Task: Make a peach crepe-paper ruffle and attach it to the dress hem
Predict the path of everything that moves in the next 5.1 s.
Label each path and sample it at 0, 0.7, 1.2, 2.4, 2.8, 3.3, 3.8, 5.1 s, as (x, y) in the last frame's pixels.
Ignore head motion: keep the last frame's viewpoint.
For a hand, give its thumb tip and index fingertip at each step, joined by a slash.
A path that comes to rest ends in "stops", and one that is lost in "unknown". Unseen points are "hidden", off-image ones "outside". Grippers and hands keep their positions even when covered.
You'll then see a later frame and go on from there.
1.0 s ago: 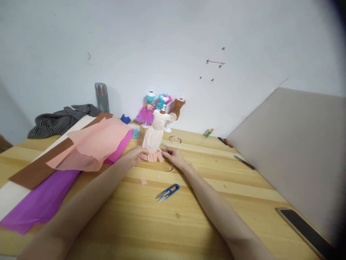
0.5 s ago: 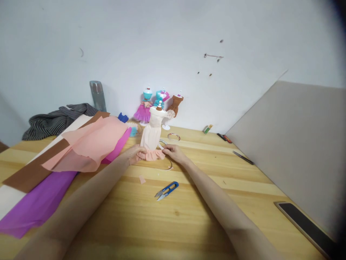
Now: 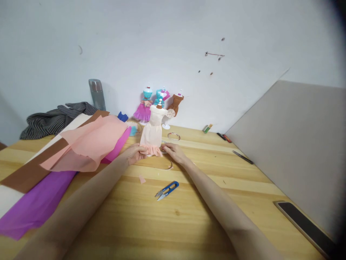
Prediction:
left hand: (147, 150)/(144, 148) (143, 146)/(141, 145) (142, 145)/(142, 140) unknown
right hand: (164, 147)/(161, 150) (167, 151)/(161, 151) (167, 154)/(164, 154) (165, 149)/(164, 149) (166, 150)/(165, 150) (166, 150)/(164, 150) (166, 151)/(164, 151) (164, 148)/(162, 149)

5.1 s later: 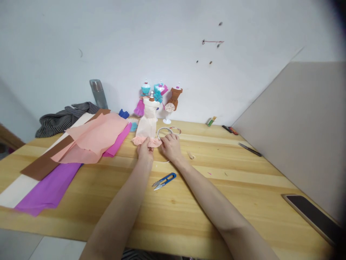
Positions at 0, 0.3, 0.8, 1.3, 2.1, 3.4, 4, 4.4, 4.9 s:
thin white tape roll: (165, 134) (164, 134) (162, 134) (162, 135) (161, 135) (160, 138) stops
left hand: (150, 138)/(147, 140) (154, 139)/(147, 138) (148, 138)/(141, 136) (150, 139)/(142, 134) (149, 139)/(143, 134) (146, 138)/(143, 133) (139, 141)/(138, 139) (154, 144)/(156, 144) (152, 140)/(153, 140)

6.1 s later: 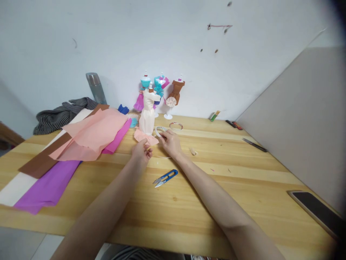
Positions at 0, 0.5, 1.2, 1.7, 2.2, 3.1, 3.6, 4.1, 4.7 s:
thin white tape roll: (162, 131) (166, 129) (164, 131) (162, 135) (160, 135) (160, 138) (159, 139) stops
blue thread snips: (167, 178) (167, 178) (167, 178) (167, 178) (167, 178) (167, 178) (167, 178) (165, 174) (161, 137)
left hand: (147, 140)/(145, 142) (158, 145)/(158, 146) (147, 139)/(142, 142) (144, 137)/(140, 138) (144, 137)/(142, 135) stops
right hand: (160, 136)/(157, 136) (162, 135)/(161, 135) (163, 138)/(161, 138) (164, 141)/(162, 141) (163, 142)/(160, 142) (165, 141)/(160, 138) (164, 142)/(162, 142) (171, 173)/(169, 175) (159, 140)/(162, 143)

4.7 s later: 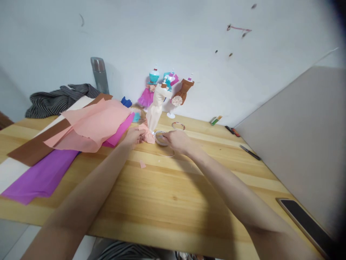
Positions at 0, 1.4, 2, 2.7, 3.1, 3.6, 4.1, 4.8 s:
blue thread snips: (164, 135) (156, 134) (162, 139) (158, 141) (161, 140) (165, 139) (163, 143) hidden
right hand: (163, 137)/(166, 141) (158, 138)/(160, 140) (160, 136)/(161, 145) (160, 140)/(162, 141) (159, 141)/(159, 139) (163, 138)/(165, 141) (166, 142)/(163, 144) (157, 130)/(157, 128)

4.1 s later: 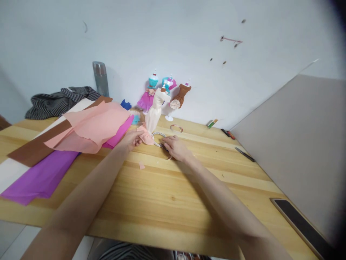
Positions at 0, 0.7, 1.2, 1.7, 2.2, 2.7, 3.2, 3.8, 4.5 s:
blue thread snips: (162, 145) hidden hidden hidden (175, 154) stops
left hand: (146, 131)/(143, 132) (143, 134)/(142, 134) (146, 134)/(144, 135) (151, 133)/(146, 134) (152, 134)/(147, 134) (152, 135)/(148, 134) (153, 133)/(150, 133) (154, 135)/(152, 135) (154, 135)/(151, 134)
right hand: (165, 144)/(162, 146) (156, 132)/(156, 130) (155, 134)/(155, 135) (153, 138)/(154, 138) (156, 136)/(155, 136) (157, 136)/(156, 137) (156, 138)/(154, 140) (157, 136)/(156, 135) (156, 136)/(159, 130)

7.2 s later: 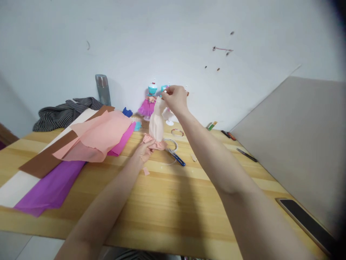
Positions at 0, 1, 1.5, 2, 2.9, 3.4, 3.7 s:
left hand: (156, 140)/(152, 138) (150, 141)/(151, 139) (150, 144)/(145, 141) (150, 142)/(147, 141) (149, 138)/(145, 141) (146, 140)/(145, 139) (144, 139)/(144, 138)

